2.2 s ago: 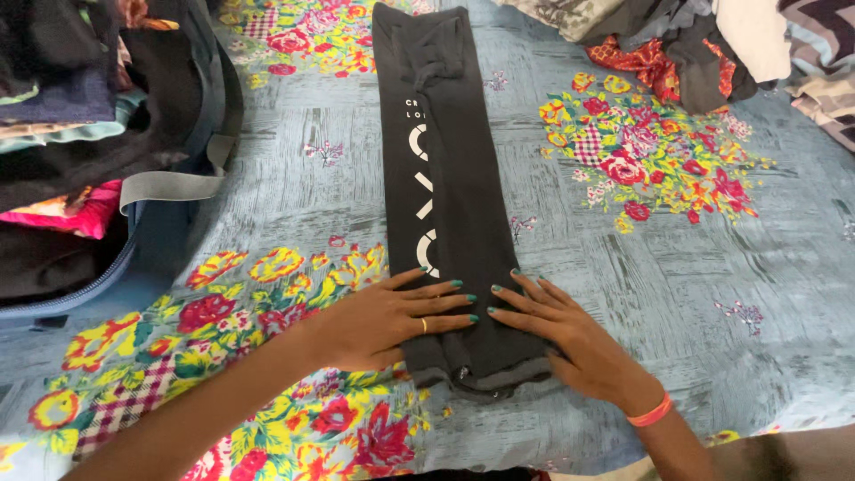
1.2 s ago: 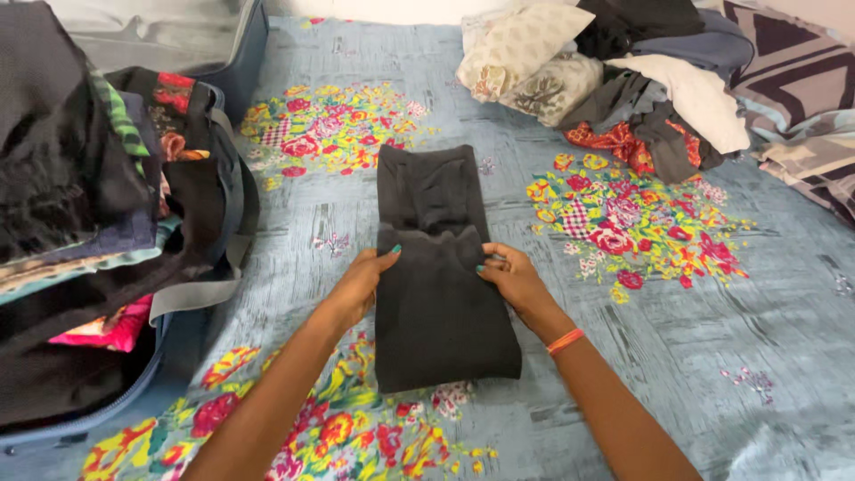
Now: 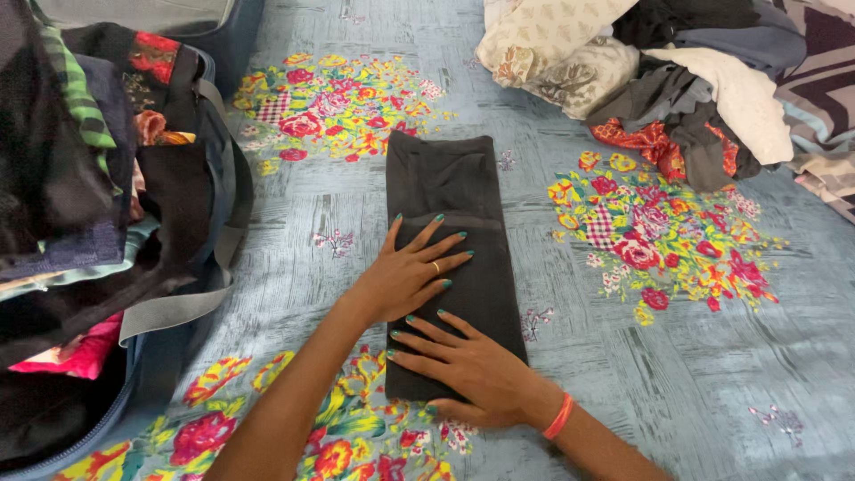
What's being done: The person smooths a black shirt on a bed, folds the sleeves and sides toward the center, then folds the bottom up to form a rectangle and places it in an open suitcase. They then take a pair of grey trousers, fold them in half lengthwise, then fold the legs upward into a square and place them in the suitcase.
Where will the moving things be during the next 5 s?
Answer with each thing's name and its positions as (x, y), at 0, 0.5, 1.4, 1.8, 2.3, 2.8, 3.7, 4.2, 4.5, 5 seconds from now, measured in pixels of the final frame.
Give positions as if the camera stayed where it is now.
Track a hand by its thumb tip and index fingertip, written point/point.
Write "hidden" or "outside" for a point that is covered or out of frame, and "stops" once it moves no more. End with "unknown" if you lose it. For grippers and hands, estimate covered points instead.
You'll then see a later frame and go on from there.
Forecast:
black shirt: (452, 265) (452, 265) (452, 265) (454, 264) (456, 265) (456, 264) (471, 280) (473, 280) (460, 282) (474, 281)
left hand: (443, 285)/(467, 255) (444, 273)/(466, 239) (407, 291)/(380, 254) (399, 292)/(386, 291) (394, 288)/(388, 282) (384, 323)/(434, 293) (413, 268)/(400, 252) (418, 281)/(404, 254) (510, 323)/(518, 278) (474, 272)/(473, 226)
right hand: (428, 410)/(395, 357) (450, 361)/(426, 314) (513, 282)/(516, 280) (518, 284)/(520, 290) (520, 286)/(520, 290) (525, 314)/(485, 291) (528, 278)/(526, 282) (527, 284)/(541, 265) (517, 286)/(525, 256) (509, 246)/(525, 240)

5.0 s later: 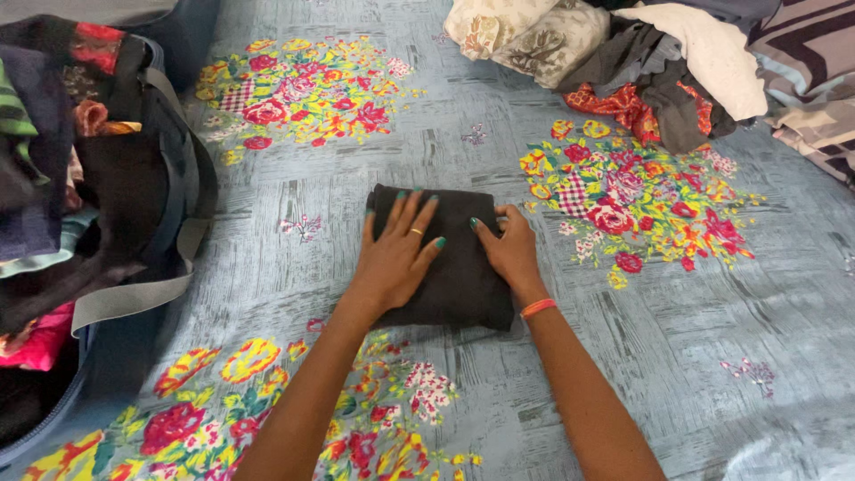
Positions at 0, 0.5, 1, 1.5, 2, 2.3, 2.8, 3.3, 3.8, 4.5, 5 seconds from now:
black shirt: (444, 258) (439, 261) (464, 206) (429, 256) (432, 262) (426, 255) (254, 78) outside outside outside outside
left hand: (440, 247)/(436, 202) (387, 240)/(372, 239) (356, 214)/(361, 177) (358, 229)/(349, 239) (381, 253)/(367, 253) (366, 265)/(356, 231) (101, 87)/(122, 22) outside outside outside (385, 183)/(363, 131)
right hand: (478, 220)/(495, 214) (483, 230)/(478, 231) (526, 227)/(536, 173) (491, 237)/(493, 226) (486, 249)/(473, 243) (479, 250)/(465, 233) (352, 80)/(320, 59) outside outside outside (411, 177)/(414, 128)

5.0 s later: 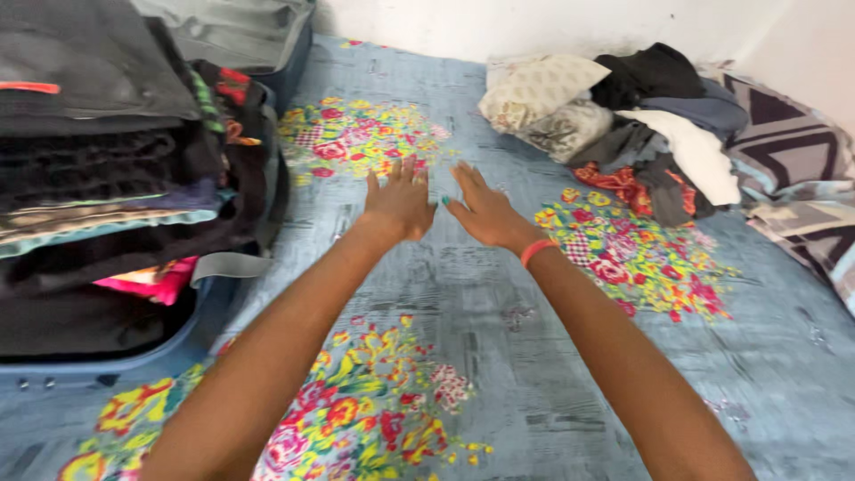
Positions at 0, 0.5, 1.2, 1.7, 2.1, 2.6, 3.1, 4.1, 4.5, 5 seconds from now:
grey ribbed trousers: (620, 144) (620, 144) (620, 144) (620, 144) (620, 144) (600, 142) (540, 133) (556, 164) (558, 156) (582, 185)
white cloth: (695, 150) (695, 150) (695, 150) (695, 150) (695, 150) (695, 150) (695, 150) (626, 153) (597, 133) (580, 139)
left hand: (434, 205)/(422, 167) (518, 263)/(507, 231) (548, 205)/(534, 177) (552, 196)/(538, 168) (549, 198)/(534, 172) (550, 193)/(538, 169) (544, 141)/(532, 140) (527, 134)/(513, 150) (567, 144)/(565, 138) (545, 137)/(544, 133)
right hand: (452, 205)/(457, 171) (561, 269)/(577, 241) (569, 211)/(592, 191) (568, 199)/(594, 185) (602, 173)/(612, 152) (596, 149)/(590, 131) (535, 166)/(524, 143) (657, 166)/(676, 161) (590, 159)/(581, 153) (636, 187)/(644, 161)

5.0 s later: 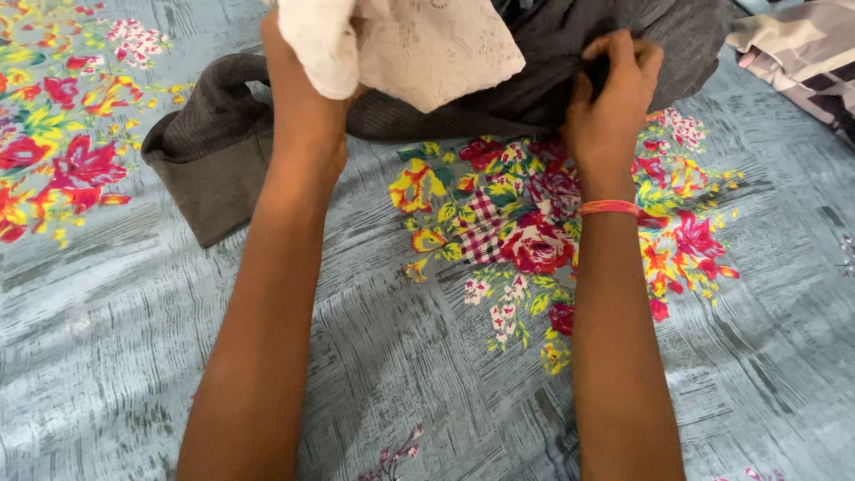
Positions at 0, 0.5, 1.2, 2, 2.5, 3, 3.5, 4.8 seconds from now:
grey ribbed trousers: (468, 107) (393, 150) (307, 247) outside outside outside outside outside
white cloth: (407, 47) (501, 22) hidden hidden hidden hidden hidden hidden
left hand: (347, 17)/(343, 3) outside (334, 281)/(330, 205) unknown
right hand: (573, 97)/(589, 36) (279, 238)/(248, 210) (418, 177)/(404, 140) (313, 390)/(260, 344) outside unknown

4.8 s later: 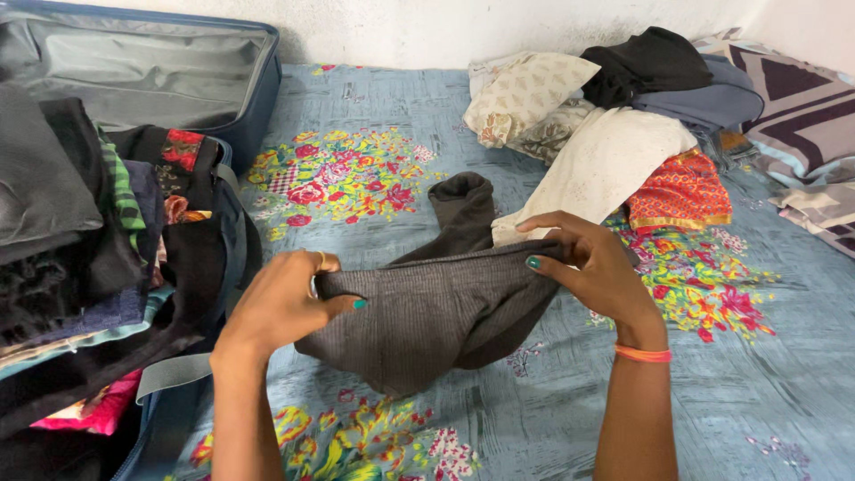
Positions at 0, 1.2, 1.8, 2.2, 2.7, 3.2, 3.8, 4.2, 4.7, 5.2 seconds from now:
grey ribbed trousers: (427, 310) (432, 289) (430, 290) (447, 310) (425, 285) (448, 301) (448, 303) (450, 304) (553, 94) (487, 101)
left hand: (348, 306)/(331, 271) (304, 257)/(291, 231) (293, 239)/(281, 226) (269, 259)/(267, 251) (360, 232)/(339, 231) (422, 250)/(415, 241) (432, 261)/(426, 248) (424, 264)/(420, 237) outside outside
right hand: (534, 269)/(529, 243) (588, 242)/(587, 211) (572, 268)/(603, 260) (616, 286)/(628, 243) (507, 244)/(499, 211) (456, 249)/(457, 230) (495, 267)/(508, 204) (494, 302)/(491, 246) outside outside

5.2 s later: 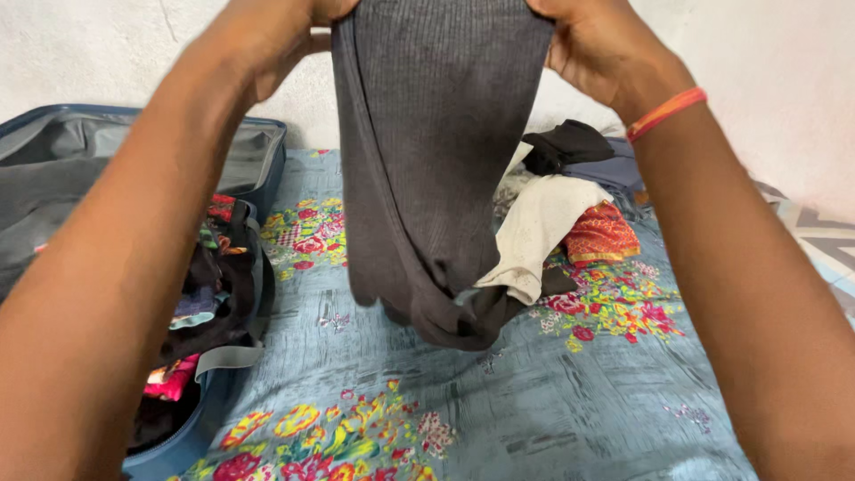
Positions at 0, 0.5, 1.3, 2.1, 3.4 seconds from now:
grey ribbed trousers: (434, 160) (446, 214) (439, 144) (440, 199) (461, 211)
left hand: (346, 16)/outside (462, 115)/(447, 101) unknown
right hand: outside (484, 62)/(472, 75) (560, 135)/(528, 132) (466, 111)/(443, 105) (509, 100)/(485, 115)

